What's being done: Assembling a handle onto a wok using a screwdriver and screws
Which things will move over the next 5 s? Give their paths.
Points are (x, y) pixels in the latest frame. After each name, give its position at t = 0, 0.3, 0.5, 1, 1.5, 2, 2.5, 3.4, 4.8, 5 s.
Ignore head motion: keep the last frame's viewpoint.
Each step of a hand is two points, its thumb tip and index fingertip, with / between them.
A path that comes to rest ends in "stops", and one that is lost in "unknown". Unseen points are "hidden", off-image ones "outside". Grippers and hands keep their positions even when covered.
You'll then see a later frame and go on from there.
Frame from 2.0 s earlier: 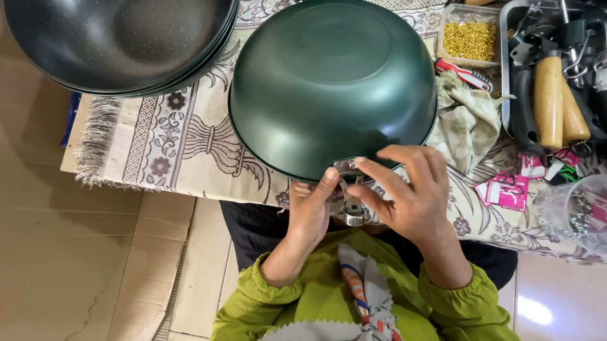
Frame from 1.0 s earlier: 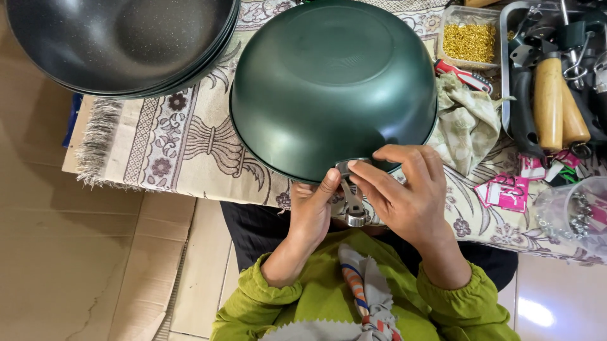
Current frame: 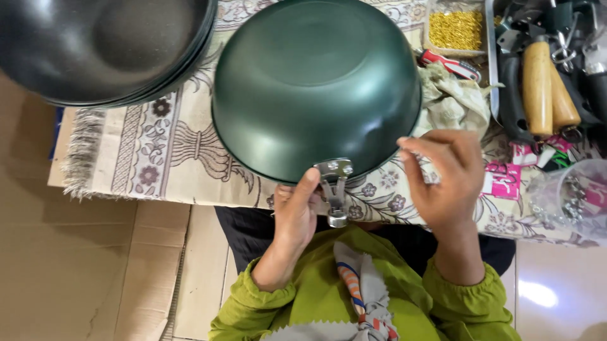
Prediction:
silver metal handle bracket: (335, 191) (324, 194) (326, 193) (327, 192) (336, 189) (346, 188) (349, 189) (352, 189) (360, 186) (361, 185)
left hand: (313, 172)/(312, 162) (301, 174)/(299, 164) (305, 171)/(301, 160) (306, 168)/(303, 154) (313, 171)/(307, 160) (322, 172)/(317, 160) (327, 173)/(319, 156) (330, 175)/(321, 157) (335, 173)/(324, 155) (337, 172)/(325, 154)
right hand: (405, 148)/(401, 141) (441, 145)/(439, 143) (428, 163)/(428, 156) (412, 166)/(413, 160) (406, 162)/(412, 158) (330, 183)/(330, 168) (339, 174)/(335, 165) (351, 169)/(342, 159) (414, 174)/(417, 167) (414, 177)/(418, 171)

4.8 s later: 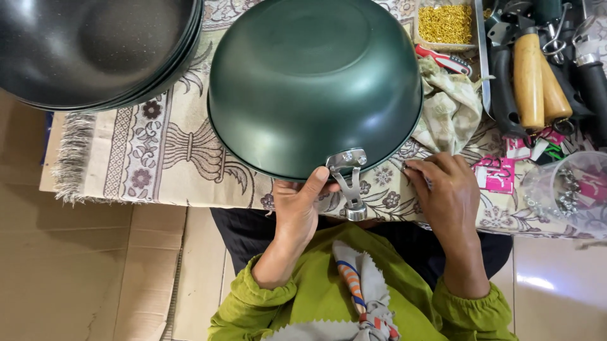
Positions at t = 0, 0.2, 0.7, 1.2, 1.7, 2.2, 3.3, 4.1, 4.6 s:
small silver nut: (405, 166) (405, 168) (409, 161) (329, 175) stops
left hand: (326, 171)/(315, 154) (328, 171)/(316, 153) (328, 169)/(324, 163) (327, 171)/(330, 169) (329, 172)/(334, 170) (329, 172)/(333, 172) (328, 174)/(332, 169) stops
right hand: (406, 171)/(408, 164) (406, 174)/(410, 167) (409, 165)/(415, 168) (334, 176)/(331, 170) (335, 176)/(328, 169) (333, 174)/(331, 169) (330, 176)/(331, 166) (324, 178)/(331, 173) (318, 191)/(334, 175)

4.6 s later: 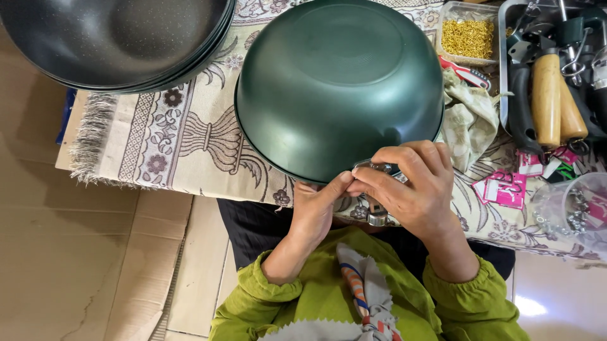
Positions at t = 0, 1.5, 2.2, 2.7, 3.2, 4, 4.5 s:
left hand: (348, 175)/(348, 169) (350, 175)/(346, 161) (350, 177)/(345, 159) (347, 173)/(341, 152) (338, 173)/(335, 151) stops
right hand: (342, 186)/(358, 172) (360, 177)/(363, 178) (359, 176)/(360, 174) (356, 175)/(366, 175) (352, 177)/(364, 175) (349, 182)/(363, 174) (355, 204)/(356, 178)

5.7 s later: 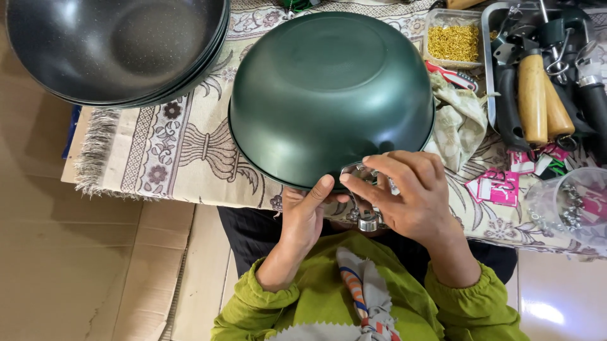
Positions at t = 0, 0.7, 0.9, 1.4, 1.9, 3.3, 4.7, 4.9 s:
green wok with black speckled interior: (331, 100) (348, 119) (373, 144) (338, 91) (346, 131) (339, 129) stops
silver metal handle bracket: (365, 195) (287, 216) (235, 241) (146, 170) (208, 138) (222, 126) (205, 134) (203, 134)
screwdriver with stars-and-stripes handle: (445, 74) hidden hidden hidden hidden (439, 66) (366, 69) (303, 105)
left hand: (329, 177)/(325, 155) (260, 193)/(266, 187) (226, 206)/(239, 187) (184, 184)/(204, 142) (173, 190)/(200, 203) (249, 155)/(227, 118) (210, 144)/(228, 113) (209, 154)/(229, 125)
right hand: (380, 174)/(343, 178) (424, 122)/(471, 82) (441, 90)/(481, 52) (504, 21)/(509, 13) (431, 53)/(440, 30) (443, 85)/(441, 80) (388, 90)/(390, 60) (325, 115)/(321, 97)

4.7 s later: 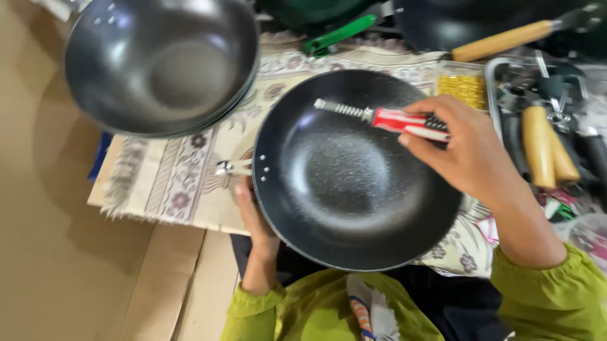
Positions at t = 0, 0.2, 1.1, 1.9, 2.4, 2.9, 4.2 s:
screwdriver with stars-and-stripes handle: (384, 118) (326, 146) (316, 153) (318, 151) (317, 149) (315, 150) (322, 159)
left hand: (239, 177)/(254, 149) (237, 186)/(254, 159) (245, 184)/(253, 152) (247, 182)/(258, 153) (248, 182)/(256, 151) (249, 182)/(257, 152) (245, 197)/(254, 168)
right hand: (404, 138)/(407, 112) (346, 156)/(343, 140) (333, 163)/(331, 146) (351, 169)/(349, 135) (353, 160)/(347, 136) (353, 163)/(345, 130) (351, 166)/(346, 145)

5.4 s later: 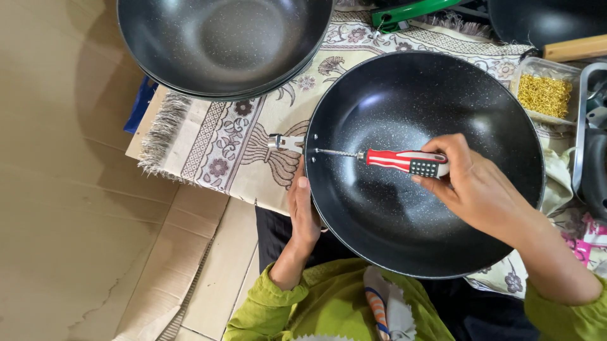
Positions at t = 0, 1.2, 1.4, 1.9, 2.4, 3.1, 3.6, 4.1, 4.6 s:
left hand: (300, 178)/(310, 148) (301, 179)/(314, 147) (299, 177)/(312, 146) (300, 178)/(312, 146) (301, 179)/(312, 148) (298, 190)/(296, 159) (299, 189)/(299, 159) stops
right hand: (421, 183)/(429, 154) (422, 163)/(431, 146) (412, 180)/(432, 142) (415, 171)/(436, 150) (415, 178)/(426, 146) (426, 180)/(424, 151) (418, 183)/(414, 152) (417, 181)/(415, 152) (423, 185)/(434, 151)

